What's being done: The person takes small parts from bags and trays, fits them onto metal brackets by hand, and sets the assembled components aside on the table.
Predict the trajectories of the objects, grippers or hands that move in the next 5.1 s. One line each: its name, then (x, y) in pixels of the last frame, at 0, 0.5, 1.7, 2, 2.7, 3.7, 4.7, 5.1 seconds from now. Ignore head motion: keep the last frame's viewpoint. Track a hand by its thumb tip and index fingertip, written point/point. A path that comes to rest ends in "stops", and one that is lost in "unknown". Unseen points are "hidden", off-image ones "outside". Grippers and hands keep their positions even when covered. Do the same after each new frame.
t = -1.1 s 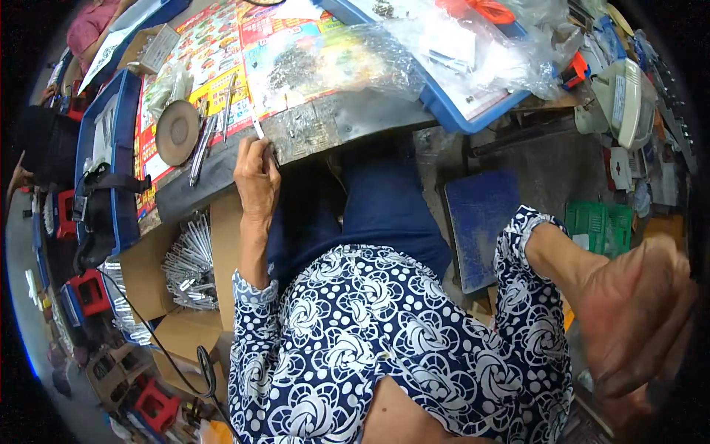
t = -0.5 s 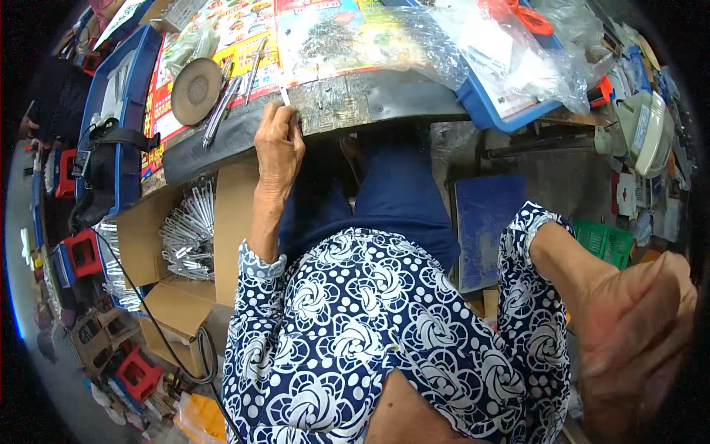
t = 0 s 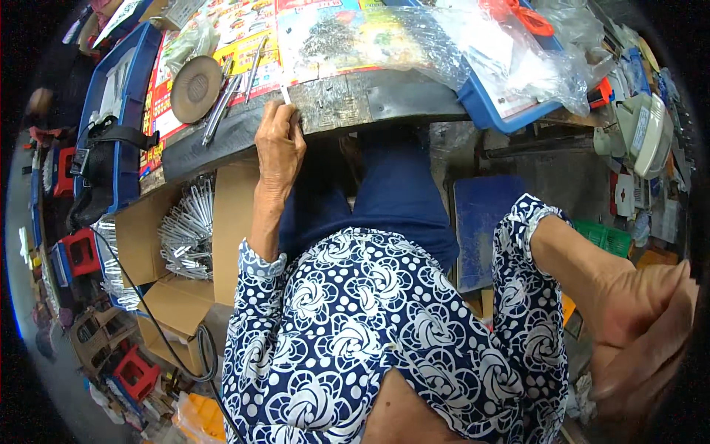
right hand: (631, 341)/(620, 328) (632, 337)/(622, 328) (652, 367)/(639, 347) unknown

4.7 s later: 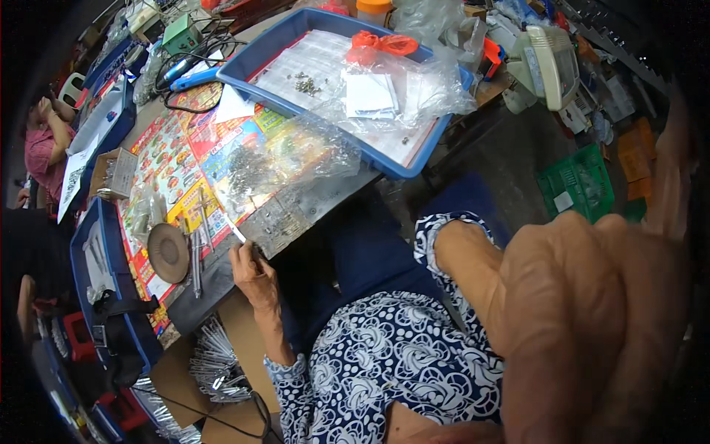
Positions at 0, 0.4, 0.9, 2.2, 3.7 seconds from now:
right hand: (628, 294)/(590, 306) (618, 307)/(576, 336) (492, 105)/(451, 80) (347, 184)/(346, 183) (361, 183)/(360, 172)

